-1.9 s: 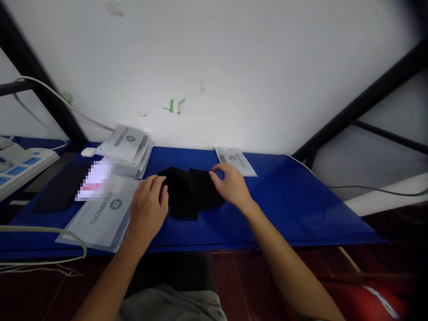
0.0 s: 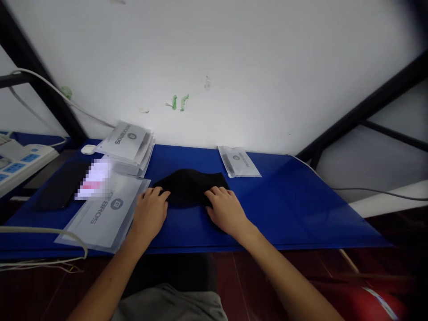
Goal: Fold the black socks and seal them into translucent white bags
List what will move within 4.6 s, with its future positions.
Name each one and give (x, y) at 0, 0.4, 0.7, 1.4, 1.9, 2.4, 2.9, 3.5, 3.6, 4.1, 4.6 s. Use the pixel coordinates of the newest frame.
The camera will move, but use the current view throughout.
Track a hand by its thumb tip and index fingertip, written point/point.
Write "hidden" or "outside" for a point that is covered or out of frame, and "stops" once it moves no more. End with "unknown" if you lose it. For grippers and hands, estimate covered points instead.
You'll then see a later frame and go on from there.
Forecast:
black sock fabric: (189, 188) (190, 187) (189, 187) (189, 189) (195, 185) (190, 191) (189, 190) (194, 196) (194, 197) (200, 209) (194, 197)
left hand: (164, 200)/(170, 192) (171, 198)/(166, 186) (164, 187)/(157, 174) (163, 201)/(163, 192) (153, 180)/(159, 173) (179, 218)/(180, 201) (166, 208)/(175, 203) (163, 204)/(171, 197) (164, 201)/(171, 195) (173, 187)/(181, 183) (160, 159)/(164, 153)
right hand: (209, 206)/(204, 199) (224, 197)/(217, 191) (209, 190)/(210, 180) (219, 199)/(215, 200) (230, 164)/(228, 168) (209, 206)/(206, 197) (223, 193)/(216, 192) (222, 207)/(218, 208) (224, 209)/(219, 211) (223, 224)/(217, 213) (237, 184)/(235, 189)

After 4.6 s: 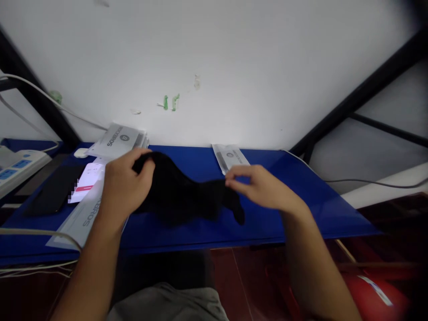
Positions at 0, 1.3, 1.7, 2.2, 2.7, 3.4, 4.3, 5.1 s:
black sock fabric: (185, 193) (179, 191) (178, 192) (178, 192) (178, 191) (177, 191) (174, 197) (175, 195)
left hand: (150, 158)/(155, 152) (169, 203)/(166, 192) (152, 194)/(151, 184) (153, 198)/(148, 185) (176, 215)/(172, 192) (176, 216)/(171, 195) (171, 233)/(176, 210) (168, 225)/(174, 211)
right hand: (227, 179)/(226, 185) (204, 197)/(205, 184) (208, 195)/(205, 183) (194, 205)/(193, 187) (201, 196)/(202, 181) (202, 195)/(201, 183) (201, 219)/(196, 198) (204, 215)/(191, 207)

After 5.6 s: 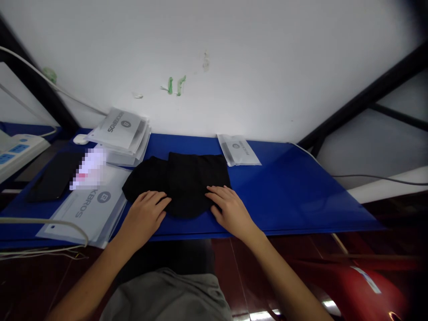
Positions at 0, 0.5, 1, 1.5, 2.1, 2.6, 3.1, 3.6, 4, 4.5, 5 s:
left hand: (162, 207)/(171, 199) (163, 211)/(168, 209) (164, 200)/(164, 194) (167, 173)/(166, 167) (177, 199)/(178, 185) (176, 199)/(178, 187) (175, 200)/(178, 189) (171, 199)/(174, 190) (173, 199)/(175, 189) (174, 203)/(173, 187) (156, 197)/(169, 185)
right hand: (213, 203)/(203, 196) (217, 205)/(211, 203) (217, 199)/(219, 202) (213, 177)/(213, 175) (217, 193)/(215, 191) (234, 192)/(227, 190) (225, 193)/(223, 180) (237, 182)/(238, 186) (224, 180)/(219, 168) (209, 200)/(210, 187) (222, 194)/(209, 186)

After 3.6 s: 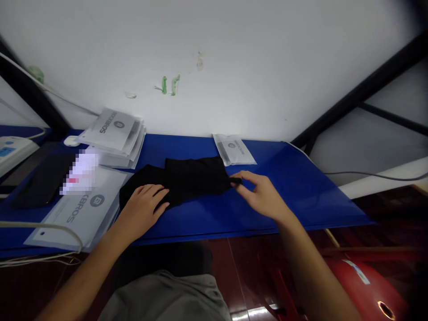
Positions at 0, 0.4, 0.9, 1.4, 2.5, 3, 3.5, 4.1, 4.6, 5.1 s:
black sock fabric: (176, 180) (176, 181) (176, 182) (175, 181) (180, 186) (184, 188) (186, 188) (191, 190) (182, 190) (183, 190)
left hand: (167, 201)/(170, 191) (168, 201)/(170, 190) (170, 205)/(169, 188) (151, 199)/(164, 187) (176, 201)/(173, 179) (176, 197)/(176, 181) (169, 196)/(168, 182) (161, 192)/(164, 179) (157, 190)/(159, 178) (157, 190)/(160, 179)
right hand: (232, 182)/(233, 186) (219, 180)/(215, 168) (205, 200)/(206, 188) (218, 194)/(205, 186) (202, 196)/(203, 178) (225, 182)/(232, 174) (228, 183)/(232, 185) (237, 182)/(245, 179) (215, 184)/(214, 173) (218, 184)/(224, 176)

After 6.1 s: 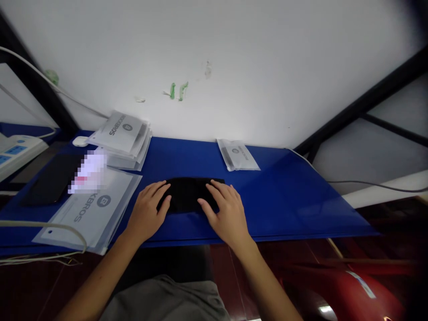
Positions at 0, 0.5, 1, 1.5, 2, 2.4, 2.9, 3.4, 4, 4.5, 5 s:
black sock fabric: (187, 194) (186, 195) (186, 195) (214, 190) (188, 193) (188, 193) (197, 190) (196, 189) (200, 192) stops
translucent white zip bag: (90, 210) (90, 210) (90, 210) (90, 210) (90, 210) (90, 210) (90, 210) (90, 210) (92, 208) (121, 209) (164, 180)
left hand: (169, 197)/(173, 184) (166, 195)/(170, 183) (164, 193)/(169, 182) (160, 192)/(165, 181) (158, 191)/(163, 181) (158, 191)/(162, 181) (158, 191)/(163, 181) (159, 191)/(164, 181) (136, 201)/(133, 191) (148, 211)/(155, 204) (174, 196)/(181, 196)
right hand: (201, 198)/(204, 186) (212, 193)/(219, 183) (215, 190)/(220, 195) (238, 181)/(244, 180) (186, 207)/(186, 198) (179, 195)/(195, 177) (193, 185)/(195, 169) (195, 189)/(193, 170) (193, 192)/(191, 175) (201, 192)/(201, 175) (209, 190)/(210, 174)

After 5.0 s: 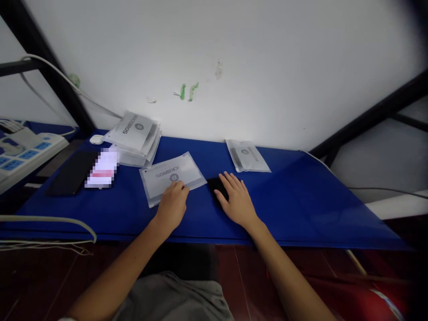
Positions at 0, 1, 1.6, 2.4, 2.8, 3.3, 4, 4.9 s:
black sock fabric: (221, 191) (221, 191) (234, 195) (225, 192) (221, 193) (206, 203) (205, 202) (203, 197)
translucent white zip bag: (172, 177) (176, 176) (195, 167) (194, 162) (188, 159) stops
left hand: (181, 194)/(188, 195) (182, 185)/(185, 189) (195, 168)/(197, 170) (186, 170)/(184, 173) (179, 168)/(183, 169) (174, 170)/(181, 166) (175, 170)/(182, 167) (176, 169)/(181, 170)
right hand: (216, 190)/(218, 174) (216, 192)/(220, 176) (211, 181)/(205, 176) (220, 182)/(219, 178) (217, 201)/(220, 185) (201, 225)/(205, 190) (215, 221)/(201, 192) (215, 199)/(201, 193)

